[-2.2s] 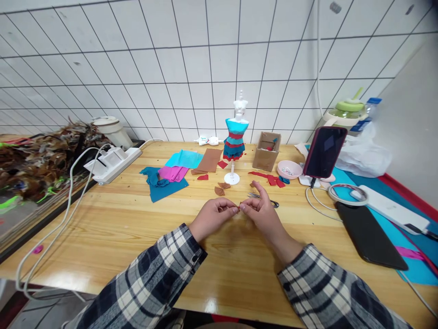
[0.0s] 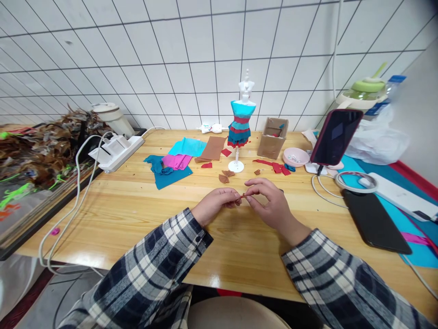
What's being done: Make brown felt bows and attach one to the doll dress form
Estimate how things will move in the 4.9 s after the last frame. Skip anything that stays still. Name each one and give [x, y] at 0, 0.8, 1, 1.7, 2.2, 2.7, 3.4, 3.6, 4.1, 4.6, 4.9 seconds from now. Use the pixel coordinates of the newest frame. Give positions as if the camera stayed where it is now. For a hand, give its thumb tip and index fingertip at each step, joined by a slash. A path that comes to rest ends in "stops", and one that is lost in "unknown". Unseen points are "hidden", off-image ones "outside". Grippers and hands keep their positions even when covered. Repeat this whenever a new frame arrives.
brown felt bow: [226, 176] [226, 176] [226, 176] [228, 177] [244, 193] [242, 196] [244, 191] stops
left hand: [240, 195]/[241, 201] [242, 198]/[240, 200] [242, 197]/[240, 199] [225, 178]/[220, 177] [242, 198]/[238, 195] [243, 199]/[242, 194] [243, 190]/[236, 186] [244, 192]/[235, 187] [243, 188]/[232, 189] [245, 193]/[231, 185] [244, 194]/[231, 185]
right hand: [249, 197]/[246, 197] [247, 194]/[247, 198] [246, 194]/[247, 195] [247, 193]/[248, 192] [245, 203]/[246, 201] [244, 201]/[247, 199] [248, 193]/[250, 193] [247, 193]/[249, 193] [247, 193]/[251, 194] [245, 195]/[254, 188] [244, 195]/[250, 184]

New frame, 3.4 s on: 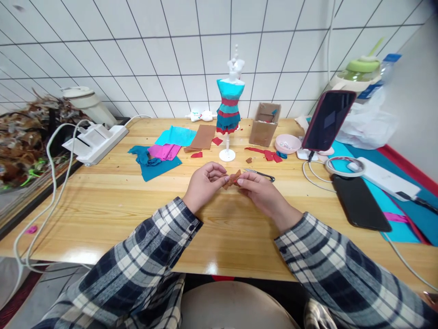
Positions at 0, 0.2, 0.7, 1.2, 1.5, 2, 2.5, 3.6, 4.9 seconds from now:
left hand: [232, 179]/[225, 174] [234, 180]/[225, 175] [232, 176]/[221, 177] [234, 181]/[220, 173] [233, 183]/[220, 173] [234, 179]/[221, 173] [233, 176]/[227, 174] [240, 185]/[234, 187] unknown
right hand: [237, 181]/[239, 181] [236, 181]/[239, 182] [236, 181]/[241, 182] [235, 183]/[244, 176] [234, 183]/[240, 172] [236, 182]/[240, 170] [236, 178]/[237, 177] [237, 179]/[240, 171] [234, 183]/[235, 171]

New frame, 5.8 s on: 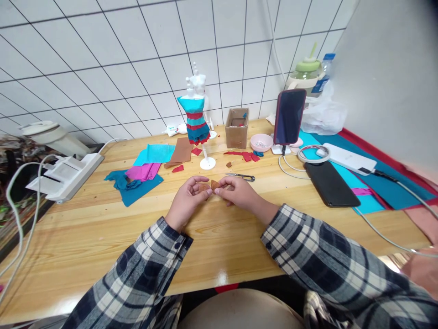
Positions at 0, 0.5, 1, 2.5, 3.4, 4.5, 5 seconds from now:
brown felt bow: [211, 186] [210, 188] [212, 191] [227, 201] [218, 189] [212, 189] [212, 186]
left hand: [214, 190]/[209, 181] [208, 190]/[209, 187] [204, 189]/[207, 189] [177, 173]/[177, 172] [215, 193]/[215, 190] [215, 191]/[213, 194] [219, 193]/[216, 188]
right hand: [215, 190]/[217, 190] [218, 191]/[214, 186] [222, 191]/[215, 190] [238, 202]/[225, 195] [224, 189]/[222, 190] [222, 189]/[221, 188] [221, 191]/[222, 191]

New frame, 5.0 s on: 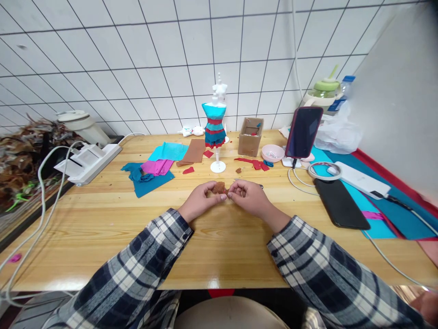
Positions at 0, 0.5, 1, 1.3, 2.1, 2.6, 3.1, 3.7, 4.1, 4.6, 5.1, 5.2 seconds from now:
brown felt bow: [222, 189] [219, 189] [219, 192] [220, 193] [226, 195] [226, 191] [228, 186] [226, 188] [227, 199] [226, 203] stops
left hand: [228, 197]/[225, 191] [225, 194]/[219, 192] [228, 197]/[221, 200] [231, 200]/[231, 200] [232, 204]/[228, 204] [229, 198]/[230, 195] [227, 193]/[227, 191] [223, 190]/[222, 194] [206, 183]/[205, 178] [190, 172]/[187, 172] [164, 173]/[159, 174] [168, 173]/[163, 174]
right hand: [230, 195]/[230, 195] [232, 190]/[231, 190] [230, 194]/[228, 194] [231, 196]/[231, 196] [230, 198]/[228, 198] [233, 187]/[233, 181] [231, 187]/[234, 186] [228, 190]/[229, 182] [240, 196]/[232, 199] [247, 189]/[235, 189] stops

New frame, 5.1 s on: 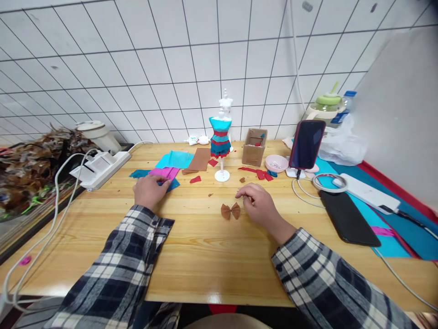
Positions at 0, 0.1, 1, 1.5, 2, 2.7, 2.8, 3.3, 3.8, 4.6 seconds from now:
thin white tape roll: [330, 183] [330, 183] [327, 175] [325, 171] [292, 180] [224, 199] [228, 202] [227, 208] [229, 208] [230, 207]
left hand: [171, 180]/[166, 181] [174, 180]/[170, 181] [193, 183]/[194, 180] [211, 195]/[213, 192] [212, 196]/[213, 193] [220, 205]/[226, 211] [223, 211]/[230, 210] [227, 221]/[234, 221] [222, 216]/[230, 215] [226, 216]/[233, 219]

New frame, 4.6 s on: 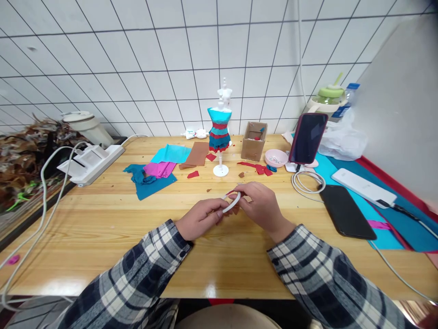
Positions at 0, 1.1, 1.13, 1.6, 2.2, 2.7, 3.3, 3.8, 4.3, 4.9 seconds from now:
thin white tape roll: [230, 202] [230, 202] [230, 202] [217, 194] [214, 192] [212, 191] [213, 191] [218, 194] [218, 192] [195, 179]
left hand: [225, 211]/[232, 214] [227, 213]/[237, 211] [227, 213]/[237, 210] [220, 202]/[225, 204] [221, 202]/[223, 204] [220, 200]/[222, 200] [220, 200]/[221, 201] [222, 201]/[224, 206] [220, 198]/[221, 203] [198, 187]/[201, 182]
right hand: [234, 194]/[234, 193] [237, 193]/[235, 192] [236, 193]/[235, 192] [231, 196]/[229, 188] [226, 199]/[226, 193] [229, 200]/[224, 194] [226, 200]/[223, 192] [231, 196]/[231, 198] [226, 198]/[227, 202] [239, 190]/[238, 194]

